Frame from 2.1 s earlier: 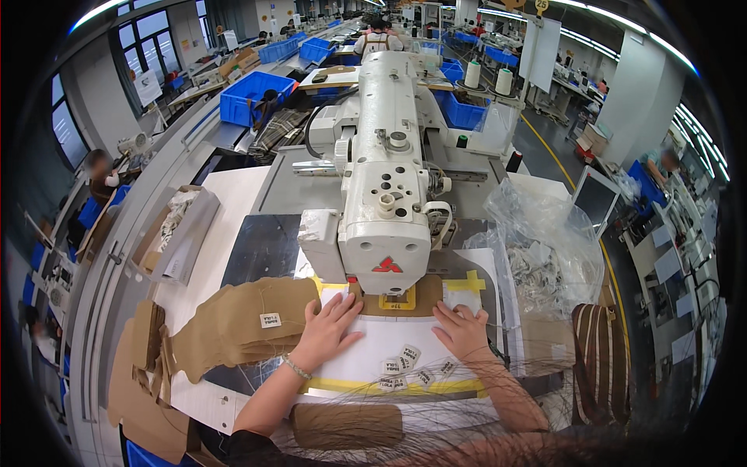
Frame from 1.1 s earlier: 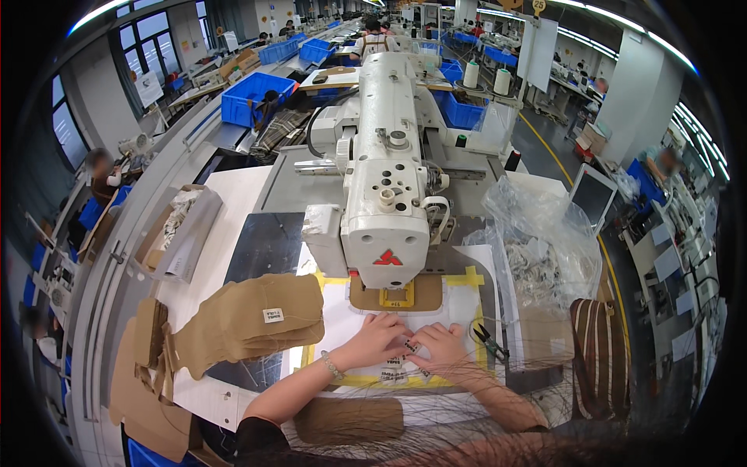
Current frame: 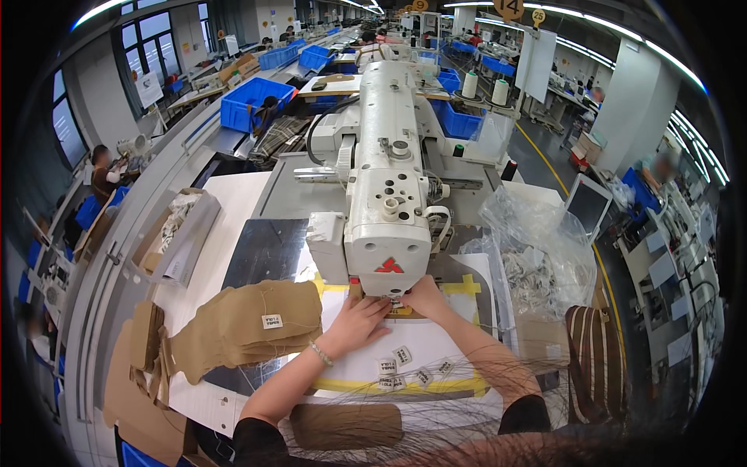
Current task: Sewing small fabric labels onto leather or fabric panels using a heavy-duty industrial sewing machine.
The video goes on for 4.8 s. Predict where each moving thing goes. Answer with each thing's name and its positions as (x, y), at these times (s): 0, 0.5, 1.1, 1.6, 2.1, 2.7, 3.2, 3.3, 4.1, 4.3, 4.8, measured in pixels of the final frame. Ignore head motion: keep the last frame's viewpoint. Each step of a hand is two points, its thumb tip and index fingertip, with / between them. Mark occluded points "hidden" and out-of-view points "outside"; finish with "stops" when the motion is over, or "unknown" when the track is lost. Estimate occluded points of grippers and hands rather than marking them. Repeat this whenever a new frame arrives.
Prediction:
tan fabric panel: (397, 304) (394, 304) (390, 305) (386, 304) (384, 297) (396, 294) (383, 297) (382, 298) (383, 298) (383, 296) (380, 292)
left hand: (385, 331)/(389, 306) (377, 330)/(381, 307) (369, 323)/(370, 305) (364, 324)/(364, 305) (356, 320)/(356, 304) (371, 324)/(378, 303) (369, 323)/(380, 307) (369, 324)/(381, 308) (369, 325)/(380, 310) (369, 322)/(379, 308) (368, 314)/(378, 299)
right hand: (396, 297)/(398, 294) (408, 315)/(396, 307) (407, 315)/(395, 306) (407, 316)/(395, 308) (410, 309)/(396, 299) (409, 327)/(403, 315) (398, 331)/(392, 317) (398, 331)/(392, 317) (396, 329)/(392, 316) (397, 327)/(394, 319) (401, 316)/(400, 310)

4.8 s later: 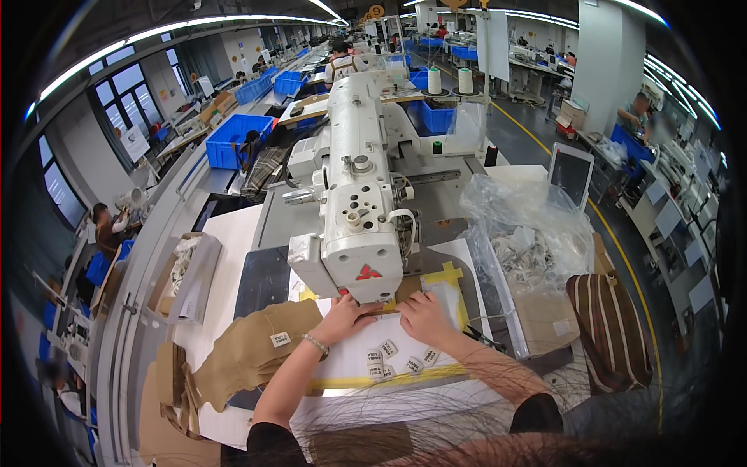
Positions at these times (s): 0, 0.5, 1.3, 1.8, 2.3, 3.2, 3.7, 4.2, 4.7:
tan fabric panel: (379, 298) (377, 300) (377, 328) (314, 337) (314, 336) (308, 335) (307, 334) (291, 341) (292, 340)
small white printed label: hidden (381, 299) (379, 331) (316, 339) (315, 339) (310, 336) (309, 336) (294, 344) (294, 343)
black thread snips: (483, 340) hidden hidden hidden (501, 359) (364, 319) (363, 318) (419, 339) (480, 352)
left hand: (372, 321)/(380, 305) (349, 307)/(341, 298) (344, 341)/(338, 324) (287, 357)/(280, 346) (285, 359)/(278, 347) (282, 353)/(275, 340) (282, 352)/(275, 339) (262, 347)/(245, 331) (366, 345)/(367, 332)
right hand: (403, 317)/(401, 312) (423, 306)/(419, 301) (440, 334)/(446, 328) (485, 343)/(495, 330) (494, 366)/(507, 357) (373, 328)/(373, 316) (373, 321)/(373, 317) (419, 345)/(422, 333) (476, 341)/(481, 329)

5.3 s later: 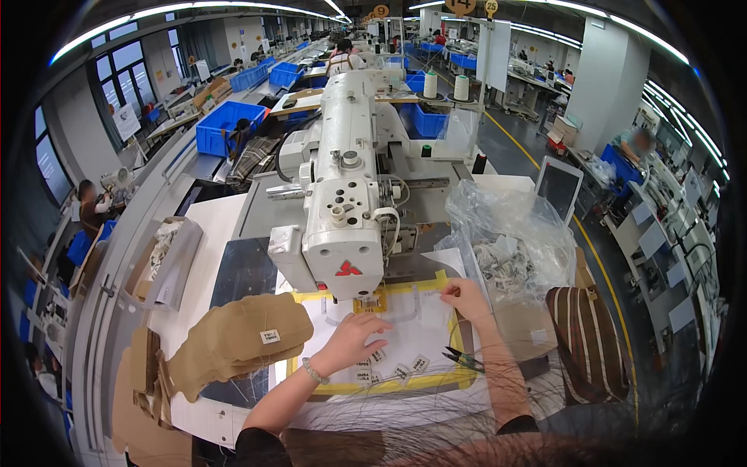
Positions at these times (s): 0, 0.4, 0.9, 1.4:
translucent white backing piece: (434, 311) (436, 309) (393, 310) (370, 303)
left hand: (385, 343)/(389, 329) (386, 343)/(391, 328) (384, 338)/(391, 333) (370, 342)/(378, 317)
right hand: (443, 300)/(446, 294) (449, 300)/(447, 289) (402, 315)/(398, 301) (399, 326)/(390, 319)

